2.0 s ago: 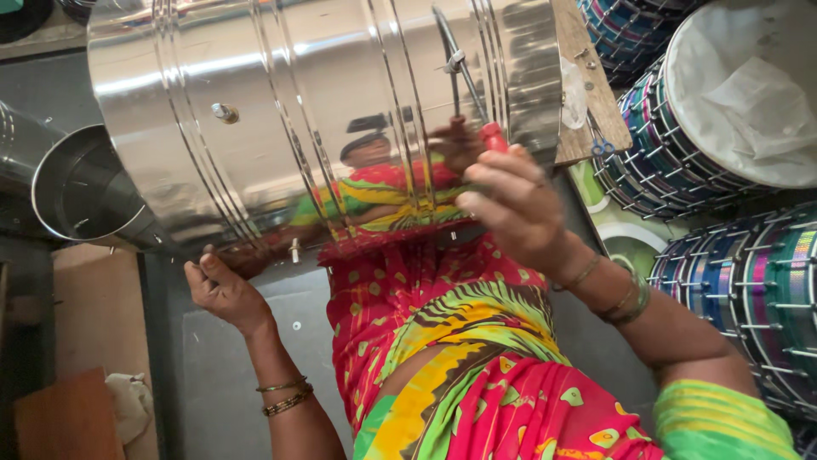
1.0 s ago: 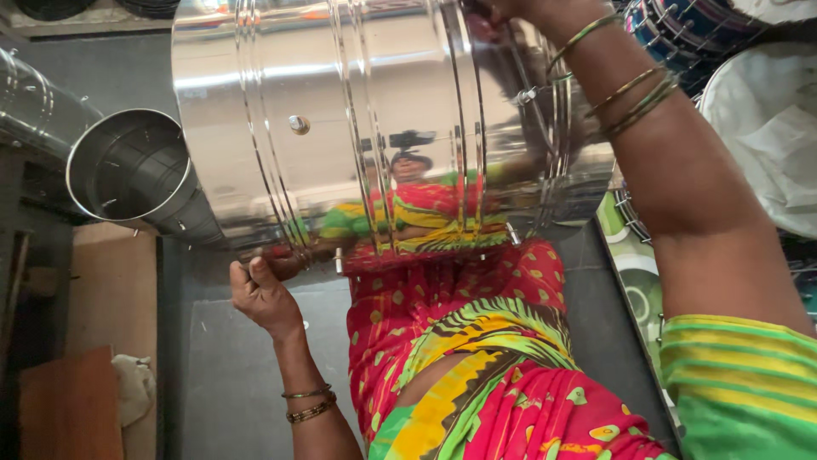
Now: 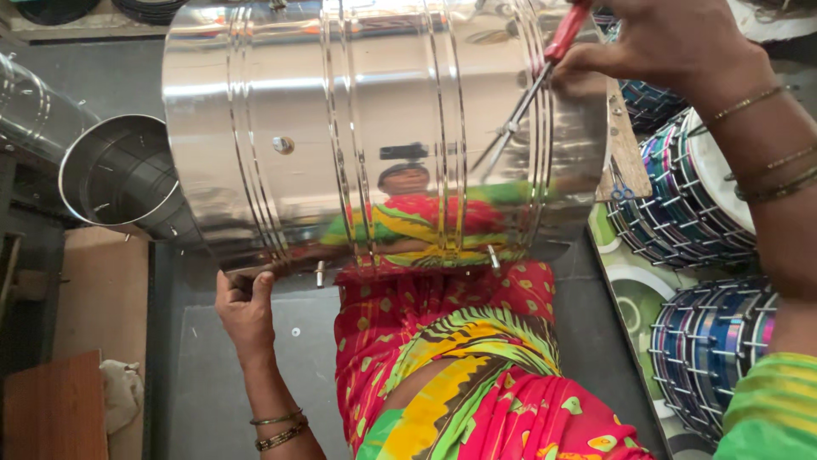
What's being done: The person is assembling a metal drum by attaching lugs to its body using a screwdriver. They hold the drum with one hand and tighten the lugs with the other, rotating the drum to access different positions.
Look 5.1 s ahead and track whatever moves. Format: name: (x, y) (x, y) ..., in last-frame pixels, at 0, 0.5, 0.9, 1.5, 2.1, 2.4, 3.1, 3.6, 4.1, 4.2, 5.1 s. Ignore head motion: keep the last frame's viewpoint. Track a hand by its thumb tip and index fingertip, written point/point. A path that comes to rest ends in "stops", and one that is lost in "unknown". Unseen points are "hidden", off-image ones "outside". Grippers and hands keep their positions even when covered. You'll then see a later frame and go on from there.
shiny steel drum shell: (383, 134) (370, 130) (374, 134) (365, 132) (370, 126) (366, 126) (376, 124) (374, 123) (392, 126) (389, 129) (386, 130)
red-handled screwdriver: (539, 79) (549, 116) (519, 143) (503, 121) (478, 122) (470, 103) (464, 85) (470, 122) (452, 99) (451, 103) (450, 94)
left hand: (269, 269)/(254, 264) (269, 258)/(255, 267) (272, 255)/(259, 262) (268, 255)/(258, 253) (273, 262)/(262, 265) (276, 265)/(266, 262) (276, 261)/(266, 256) (271, 260)/(263, 262) (283, 269)/(274, 266) stops
right hand: (563, 75)/(593, 14) (572, 149)/(622, 139) (522, 236)/(537, 199) (508, 223)/(491, 207) (405, 196)/(403, 161) (375, 157)/(383, 119) (348, 112)/(364, 68) (392, 193)/(385, 167) (340, 124)/(355, 96) (338, 122)/(360, 89) (335, 106)/(360, 63)

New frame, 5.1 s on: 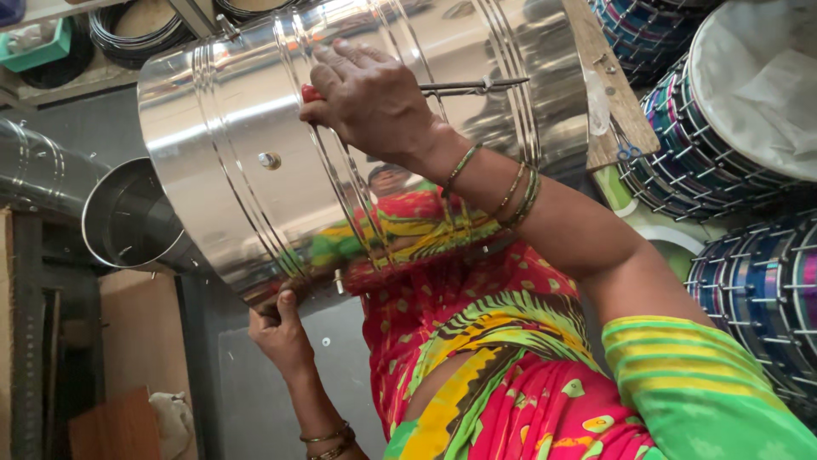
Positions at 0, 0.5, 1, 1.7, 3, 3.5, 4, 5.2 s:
shiny steel drum shell: (365, 134) (371, 133) (358, 140) (375, 203) (346, 141) stops
red-handled screwdriver: (415, 88) (384, 274) (572, 20) (655, 170) (589, 136) (649, 232) (399, 205) (386, 121)
left hand: (286, 290)/(280, 288) (293, 291)/(281, 284) (163, 168)/(124, 170) (181, 309)/(196, 311) (209, 286)/(200, 287) (208, 218)/(182, 229) (207, 222)/(190, 230) (202, 230)/(199, 239)
right hand: (301, 122)/(318, 75) (333, 311)/(336, 275) (547, 18)/outside (615, 152)/(610, 155) (560, 118)/(578, 112) (594, 207)/(578, 213) (355, 321)/(311, 319) (294, 145)/(248, 121)

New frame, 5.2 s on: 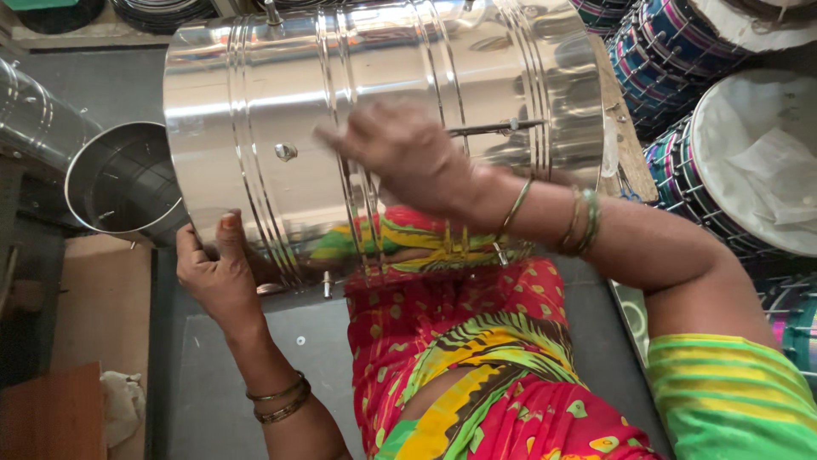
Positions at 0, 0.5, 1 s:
shiny steel drum shell: (383, 143) (378, 140) (363, 141)
red-handled screwdriver: (440, 134) (506, 157) (558, 175)
left hand: (229, 209)/(220, 218) (216, 215)/(217, 226) (206, 205)/(210, 223)

